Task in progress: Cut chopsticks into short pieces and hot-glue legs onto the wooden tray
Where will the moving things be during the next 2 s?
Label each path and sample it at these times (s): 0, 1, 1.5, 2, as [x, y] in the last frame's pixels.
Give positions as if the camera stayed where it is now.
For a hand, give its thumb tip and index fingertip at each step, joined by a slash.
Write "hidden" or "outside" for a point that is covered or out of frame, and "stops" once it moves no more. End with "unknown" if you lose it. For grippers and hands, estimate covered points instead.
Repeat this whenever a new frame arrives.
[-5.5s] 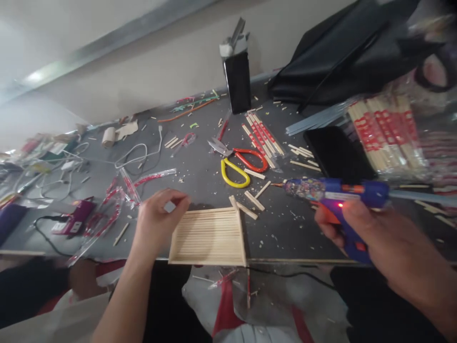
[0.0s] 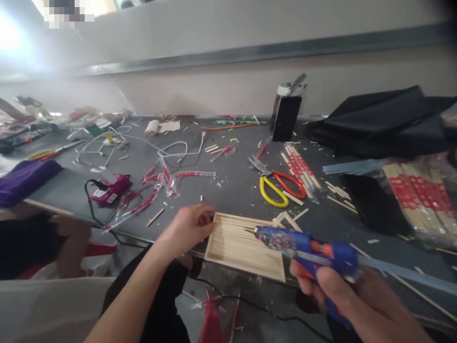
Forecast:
blue hot glue gun: [318, 257] outside outside outside
left hand: [216, 223]/[219, 216] [349, 276]/[341, 277] [321, 231]/[317, 238] [320, 230]/[317, 238]
right hand: [314, 272]/[298, 270] outside/[389, 232] outside/[427, 253] outside/[424, 249]

